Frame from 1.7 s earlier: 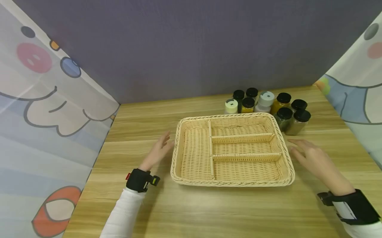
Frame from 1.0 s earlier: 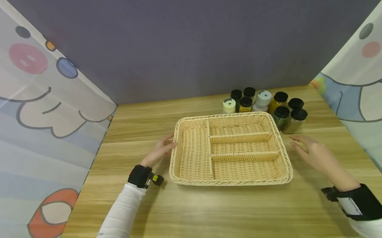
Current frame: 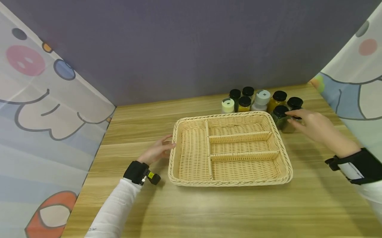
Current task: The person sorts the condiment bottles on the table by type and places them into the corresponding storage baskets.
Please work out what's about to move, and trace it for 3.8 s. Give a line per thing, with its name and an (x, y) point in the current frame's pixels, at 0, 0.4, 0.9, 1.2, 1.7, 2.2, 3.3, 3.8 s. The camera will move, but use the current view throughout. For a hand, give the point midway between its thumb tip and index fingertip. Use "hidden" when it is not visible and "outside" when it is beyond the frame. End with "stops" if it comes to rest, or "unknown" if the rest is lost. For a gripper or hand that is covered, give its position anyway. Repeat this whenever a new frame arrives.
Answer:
green spice jar with black lid: (279, 117) (279, 117) (280, 117) (280, 117) (280, 118) (280, 116) (282, 108) (280, 107)
right hand: (292, 117) (287, 112) (283, 112) (282, 112) (280, 113) (281, 109) (286, 97) (283, 95)

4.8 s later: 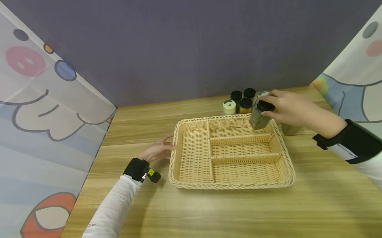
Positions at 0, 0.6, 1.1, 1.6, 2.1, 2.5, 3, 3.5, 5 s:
green spice jar with black lid: (261, 115) (247, 123) (237, 130) (228, 134) (223, 139) (218, 144) stops
right hand: (264, 107) (248, 116) (236, 123) (227, 128) (220, 134) (216, 140) (215, 143) (213, 146) (218, 137)

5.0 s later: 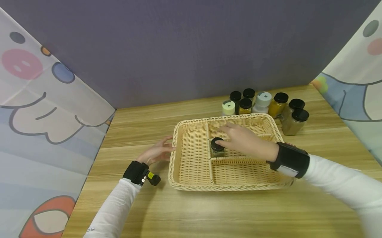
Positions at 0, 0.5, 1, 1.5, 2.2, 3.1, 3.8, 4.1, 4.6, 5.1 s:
brown spice jar with black lid: (296, 122) (296, 122) (296, 122) (296, 122) (296, 122) (290, 122) (290, 123) (289, 124) (288, 128) (288, 128)
right hand: (218, 138) (239, 119) (258, 109) (275, 106) (292, 107) (297, 112) (297, 118) (297, 120) (295, 124) (295, 125)

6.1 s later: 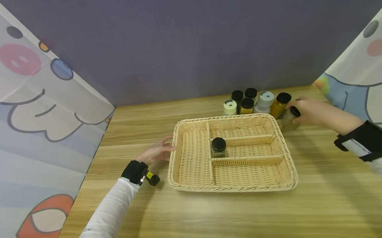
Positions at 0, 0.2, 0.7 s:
brown spice jar with black lid: (290, 118) (289, 115) (283, 110)
right hand: (295, 114) (293, 112) (286, 106)

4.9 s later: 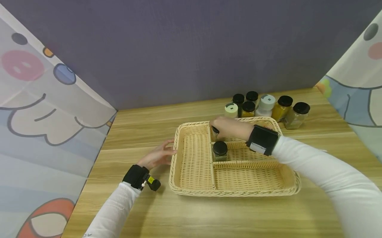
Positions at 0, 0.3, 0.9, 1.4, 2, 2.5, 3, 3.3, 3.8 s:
right hand: (215, 135) (214, 136) (213, 138) (213, 138) (209, 138) (208, 132) (215, 123) (224, 118) (237, 112)

